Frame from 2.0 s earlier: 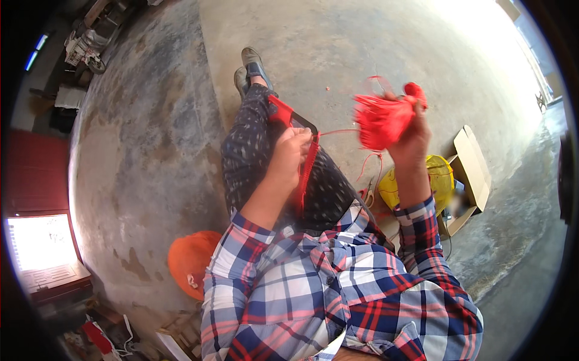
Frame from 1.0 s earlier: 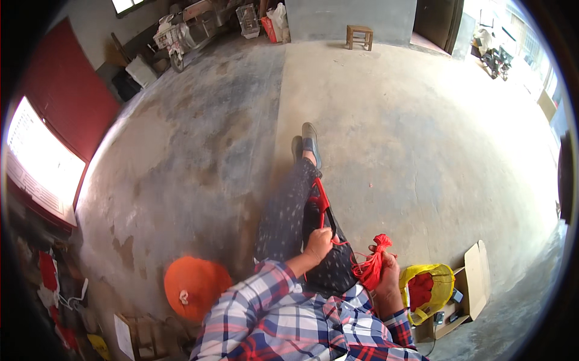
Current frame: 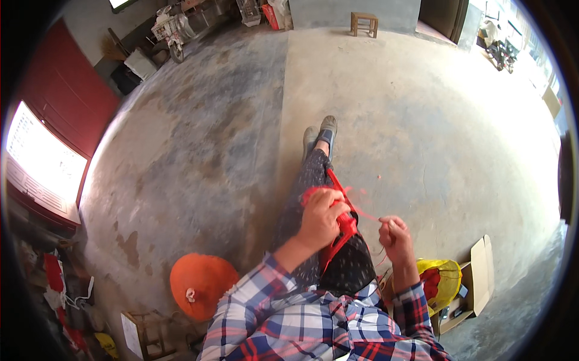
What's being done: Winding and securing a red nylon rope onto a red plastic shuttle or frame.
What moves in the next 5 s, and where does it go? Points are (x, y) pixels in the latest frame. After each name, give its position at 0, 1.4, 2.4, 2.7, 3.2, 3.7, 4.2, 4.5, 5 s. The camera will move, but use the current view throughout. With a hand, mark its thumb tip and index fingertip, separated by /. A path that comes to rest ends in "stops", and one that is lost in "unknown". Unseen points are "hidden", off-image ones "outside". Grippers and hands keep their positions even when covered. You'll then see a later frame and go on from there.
red nylon rope bundle: (333, 209) (374, 254) (344, 213) (362, 205) (380, 198) (409, 276) (366, 262) (332, 203) (402, 222)
left hand: (341, 210)/(347, 210) (352, 230)/(350, 219) (338, 193)/(339, 203) (346, 195)/(345, 204) (343, 195)/(343, 204) (344, 196)/(346, 213) (371, 264)/(373, 248) (326, 200)/(336, 189) (351, 229)/(347, 221)
right hand: (391, 221)/(381, 220) (364, 258)/(365, 252) (357, 225)/(361, 210) (408, 210)/(404, 207) (392, 198)/(385, 188) (411, 269)/(407, 267) (369, 259)/(351, 256) (370, 217)/(366, 210) (422, 216)/(414, 206)

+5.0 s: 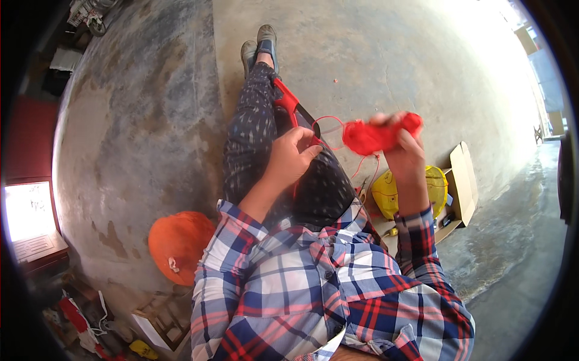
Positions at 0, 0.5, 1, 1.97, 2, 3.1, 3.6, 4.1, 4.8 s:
red nylon rope bundle: (380, 134) (346, 314) (331, 138) (381, 186) (381, 183) (318, 128) (345, 106) (361, 223) (320, 137)
left hand: (318, 148)/(311, 139) (322, 143)/(317, 136) (304, 120)/(309, 135) (300, 114)/(305, 133) (301, 116)/(304, 135) (298, 134)/(300, 126) (308, 135)/(306, 128) (322, 146)/(314, 140) (296, 123)/(300, 130)
right hand: (406, 126)/(392, 114) (374, 320)/(305, 311) (337, 142)/(331, 130) (392, 172)/(382, 166) (388, 172)/(377, 167) (313, 143)/(313, 129) (349, 109)/(346, 95) (372, 223)/(345, 192) (322, 139)/(323, 135)

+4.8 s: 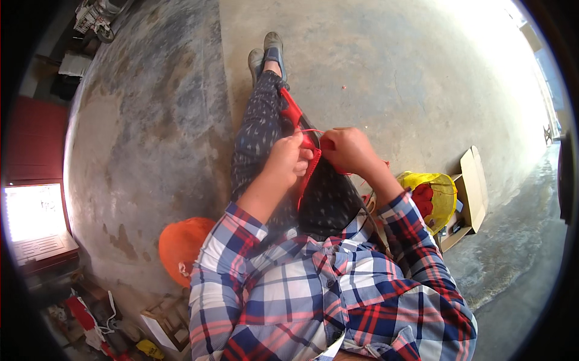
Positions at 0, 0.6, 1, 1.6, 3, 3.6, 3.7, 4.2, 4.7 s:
red nylon rope bundle: (326, 146) (313, 140) (398, 114) (404, 182) (434, 184) (344, 184) (334, 200) (332, 151) (316, 145)
red plastic frame: (306, 142) (307, 152) (311, 141) (299, 135) (299, 140) (297, 141) (298, 141) (288, 126) (288, 126)
left hand: (301, 134)/(305, 140) (294, 118)/(306, 133) (303, 127)/(313, 140) (318, 157)/(310, 151) (318, 164)/(316, 165) (313, 166)/(311, 165) (318, 165)/(315, 160) (284, 136)/(294, 137) (296, 122)/(303, 129)
right hand: (328, 149)/(328, 144) (310, 156)/(309, 134) (429, 104)/(413, 90) (421, 164)/(405, 159) (454, 164)/(444, 158) (331, 191)/(330, 182) (324, 206)/(323, 198) (342, 157)/(340, 148) (319, 155)/(317, 133)

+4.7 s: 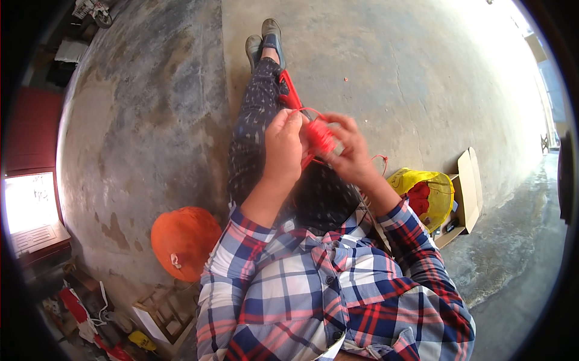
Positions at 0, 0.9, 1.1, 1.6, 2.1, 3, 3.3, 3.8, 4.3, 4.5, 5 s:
red nylon rope bundle: (318, 136) (383, 178) (337, 178) (304, 139) (421, 232) (327, 152) (316, 156) (443, 183) (346, 192) (304, 163) (333, 141)
red plastic frame: (295, 106) (295, 106) (295, 106) (295, 106) (300, 141) (304, 137) (300, 126) (305, 136) (300, 140) (300, 140) (306, 135)
left hand: (298, 112)/(305, 120) (319, 154)/(311, 148) (345, 184)/(345, 164) (299, 142)/(301, 124) (324, 171)/(316, 165) (305, 144)/(308, 155) (301, 139)/(302, 152) (298, 133)/(309, 150) (353, 198)/(350, 175) (298, 157)/(299, 143) (312, 158)/(306, 150)
right hand: (320, 147)/(318, 124) (395, 166)/(382, 165) (357, 171)/(338, 178) (318, 144)/(316, 124) (445, 205)/(412, 204) (327, 162)/(322, 150) (317, 164)/(315, 146) (452, 167)/(440, 149) (365, 169)/(347, 175) (368, 145)/(348, 147) (336, 148)/(336, 129)

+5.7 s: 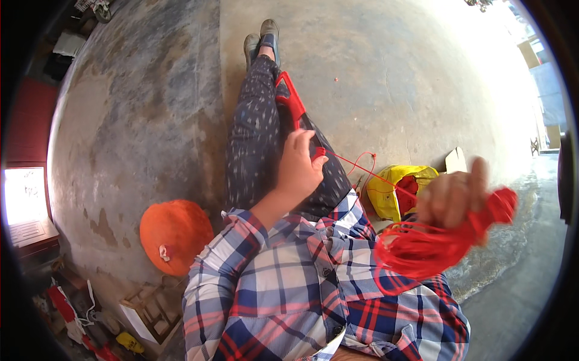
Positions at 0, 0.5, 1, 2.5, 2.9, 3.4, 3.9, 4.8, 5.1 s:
red nylon rope bundle: (443, 242) (317, 143) (337, 121) (355, 171) (337, 180) (254, 146) (399, 149) (367, 194) (387, 179)
left hand: (322, 147)/(312, 135) (299, 135)/(301, 146) (295, 124)/(292, 133) (320, 150)/(314, 158) (350, 196)/(341, 165) (280, 153)/(286, 139) (305, 151)/(295, 127) (307, 164)/(298, 133) (305, 146)/(303, 143)
right hand: (480, 250)/(477, 204) (317, 152)/(314, 142) (360, 112)/(354, 103) (366, 153)/(351, 154) (349, 163)/(326, 168) (321, 145)/(317, 134) (429, 148)/(421, 136) (360, 191)/(352, 183) (383, 188)/(373, 170)

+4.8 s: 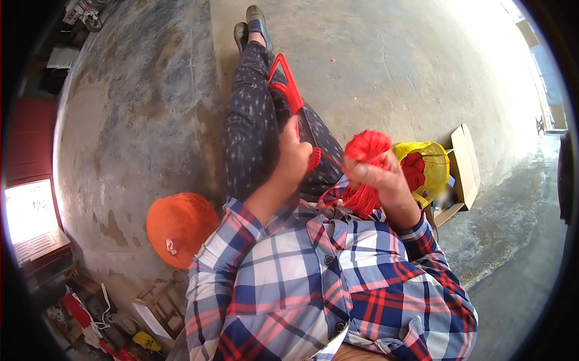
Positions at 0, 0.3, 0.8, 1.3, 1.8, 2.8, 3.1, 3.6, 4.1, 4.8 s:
red nylon rope bundle: (365, 170) (385, 152) (296, 136) (482, 138) (372, 160) (428, 153) (499, 256) (333, 142) (329, 124) (409, 147)
left hand: (305, 145)/(294, 116) (301, 126)/(299, 124) (283, 115)/(283, 119) (305, 128)/(309, 133) (337, 160)/(333, 141) (306, 137)/(305, 117) (308, 137)/(305, 117) (295, 132)/(296, 137) (293, 115)/(294, 127) (309, 135)/(301, 130)
right hand: (357, 167)/(349, 159) (382, 162)/(370, 144) (314, 146)/(312, 127) (495, 122)/(484, 121) (386, 143)/(361, 150) (456, 118)/(449, 106) (531, 252)/(523, 209) (342, 143)/(333, 133) (321, 136)/(318, 117) (431, 126)/(410, 122)

